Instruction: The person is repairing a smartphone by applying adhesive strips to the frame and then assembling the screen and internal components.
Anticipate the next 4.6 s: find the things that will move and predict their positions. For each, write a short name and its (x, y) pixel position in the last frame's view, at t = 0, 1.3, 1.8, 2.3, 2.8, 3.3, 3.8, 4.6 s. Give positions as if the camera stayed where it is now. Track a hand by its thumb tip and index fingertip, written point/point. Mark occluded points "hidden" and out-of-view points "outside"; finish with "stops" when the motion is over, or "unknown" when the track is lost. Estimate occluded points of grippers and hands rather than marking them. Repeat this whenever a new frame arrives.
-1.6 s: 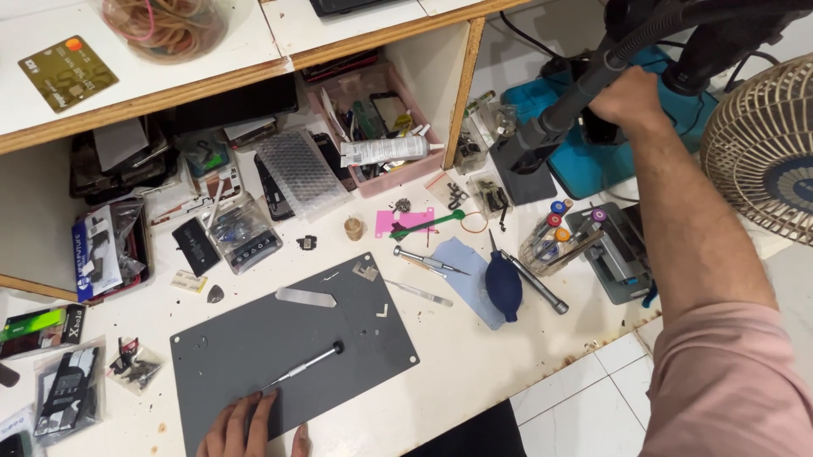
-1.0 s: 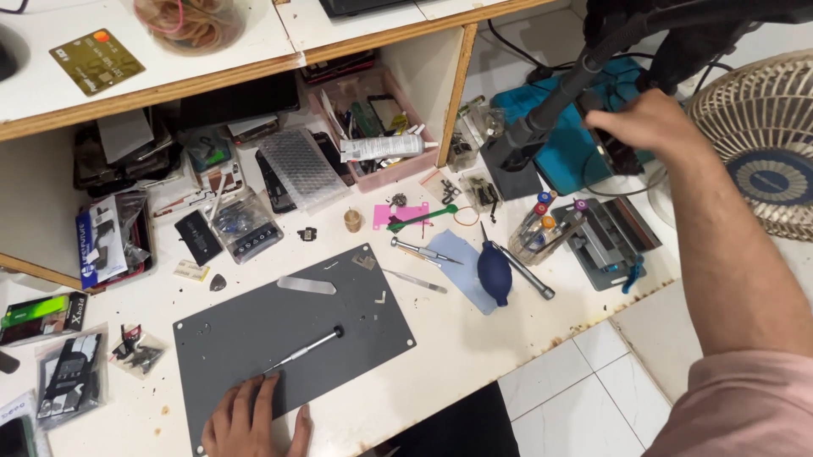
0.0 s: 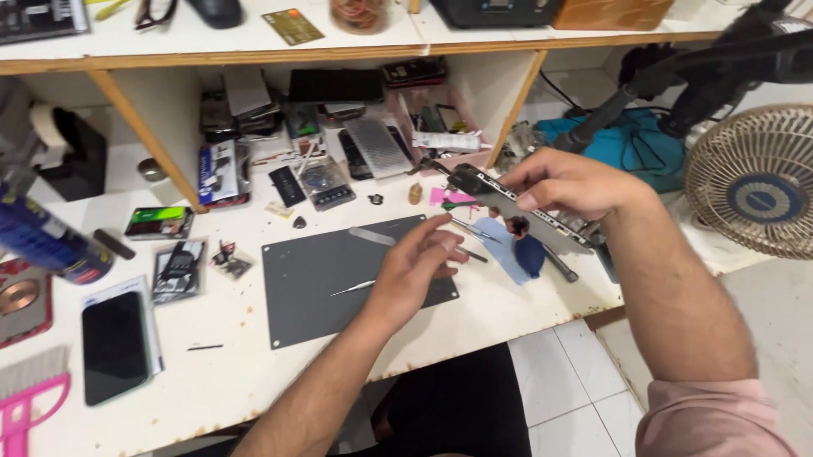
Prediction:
red-backed phone screen assembly: (514, 211) (388, 253) (384, 256) (346, 263) (316, 269) (323, 274) (320, 272) (298, 275)
black phone screen with metal backplate: (523, 204) (407, 239) (411, 240) (421, 231) (449, 231) (479, 245) (465, 247) (354, 244)
left hand: (450, 242)/(451, 220) (347, 227)/(375, 216) (334, 221)/(377, 211) (312, 221)/(355, 219) (300, 213)/(341, 221) (311, 217)/(352, 227) (307, 217)/(345, 225) (276, 223)/(326, 233)
right hand: (518, 203)/(499, 207) (390, 233)/(388, 215) (395, 233)/(392, 220) (410, 224)/(403, 221) (454, 223)/(442, 217) (488, 231)/(468, 238) (463, 235)/(442, 244) (342, 272)/(343, 240)

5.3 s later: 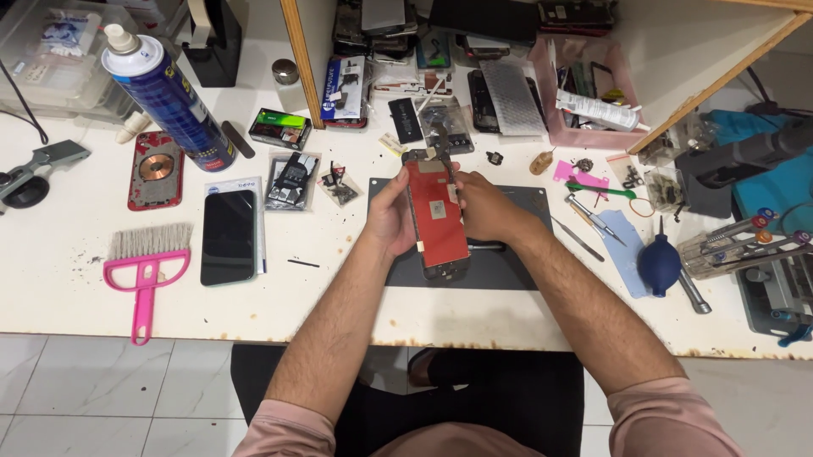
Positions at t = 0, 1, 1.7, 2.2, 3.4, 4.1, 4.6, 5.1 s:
red-backed phone screen assembly: (437, 216) (451, 202) (574, 164) (592, 177) (488, 195) (460, 203) (466, 214) (469, 220)
left hand: (414, 163)/(441, 170) (429, 169)/(445, 155) (425, 169)/(454, 164) (434, 180)/(458, 173) (442, 179)/(474, 169) (436, 171)/(484, 171) (444, 189)/(479, 190) (449, 192)/(479, 202)
right hand: (441, 233)/(437, 202) (446, 241)/(456, 198) (635, 198)/(541, 162) (659, 193)/(578, 129) (470, 248)/(501, 188) (468, 220)/(501, 189) (478, 204)/(489, 162) (486, 203)/(495, 170)

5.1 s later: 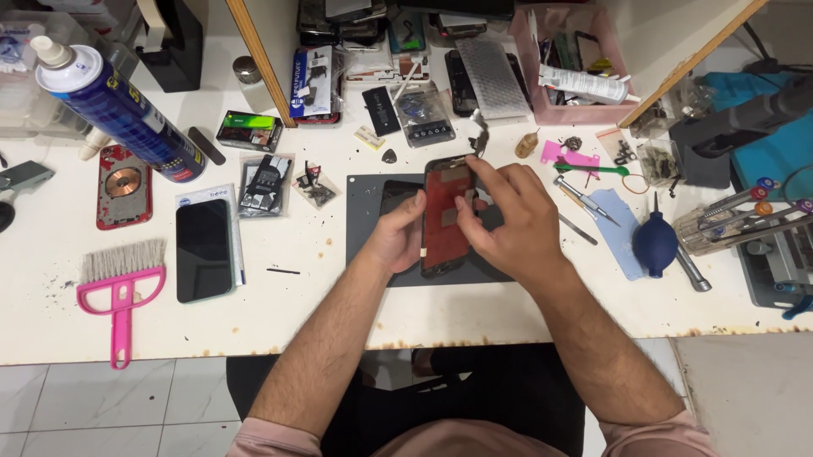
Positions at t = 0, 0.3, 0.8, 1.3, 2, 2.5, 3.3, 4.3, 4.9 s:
red-backed phone screen assembly: (447, 216) (452, 225) (448, 232) (445, 235) (447, 235) (449, 235) (453, 256) (464, 258) (474, 265)
left hand: (424, 187)/(457, 195) (435, 193)/(475, 202) (433, 199)/(482, 214) (432, 194)/(486, 218) (441, 197)/(486, 219) (443, 198)/(488, 217) (480, 191)/(478, 220) (518, 179)/(502, 223) (504, 203)/(516, 248)
right hand: (464, 196)/(469, 161) (485, 176)/(479, 162) (484, 177)/(476, 172) (481, 186)/(484, 184) (490, 176)/(490, 180) (495, 176)/(493, 177) (494, 201)/(487, 195) (500, 208)/(498, 203) (512, 210)/(509, 212)

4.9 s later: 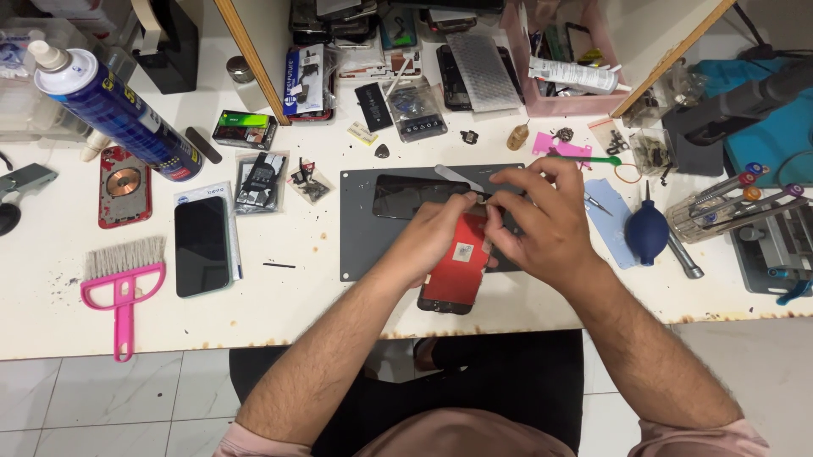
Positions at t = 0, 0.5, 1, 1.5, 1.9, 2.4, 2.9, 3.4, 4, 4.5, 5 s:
red-backed phone screen assembly: (459, 254) (464, 260) (465, 261) (471, 266) (477, 267) (476, 270) (486, 264) (483, 261) (486, 266) stops
left hand: (484, 192)/(499, 237) (497, 195)/(494, 230) (497, 199)/(506, 230) (484, 214)/(487, 229) (482, 209)/(485, 232) (480, 210)/(484, 237) (479, 216)/(490, 225) (476, 209)/(490, 226) (482, 224)/(485, 241) stops
right hand: (495, 199)/(491, 201) (500, 197)/(500, 201) (504, 204)/(498, 205) (503, 204)/(501, 205) (507, 198)/(505, 198) (508, 198)/(505, 192) (500, 210)/(496, 212) (498, 219)/(497, 219) (515, 214)/(508, 210) (519, 211)/(510, 206) (523, 208)/(516, 209)

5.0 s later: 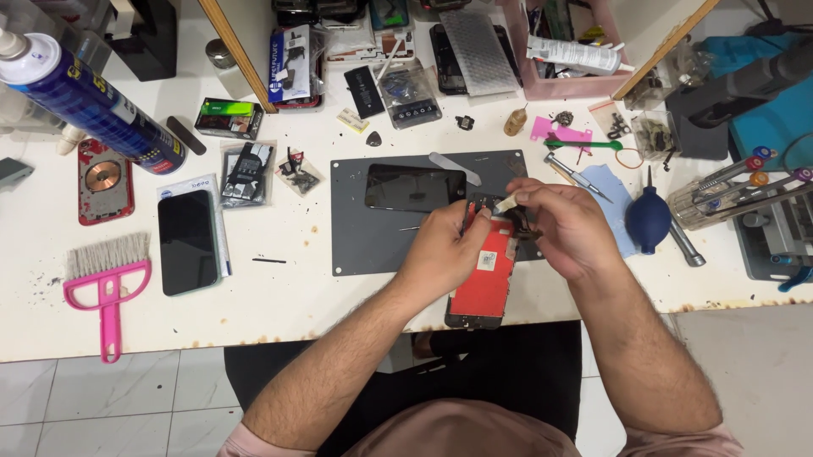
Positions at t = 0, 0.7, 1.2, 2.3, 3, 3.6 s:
red-backed phone screen assembly: (484, 261) (453, 263) (407, 231) (399, 234) (353, 248) (358, 250)
left hand: (480, 217)/(481, 239) (442, 209)/(450, 224) (385, 184)/(394, 193) (375, 187)/(389, 195) (319, 207)/(344, 209) (326, 227)/(351, 216)
right hand: (521, 198)/(513, 199) (583, 199)/(578, 185) (607, 234)/(605, 228) (495, 215)/(516, 237) (499, 217)/(508, 213) (554, 229)/(555, 228)

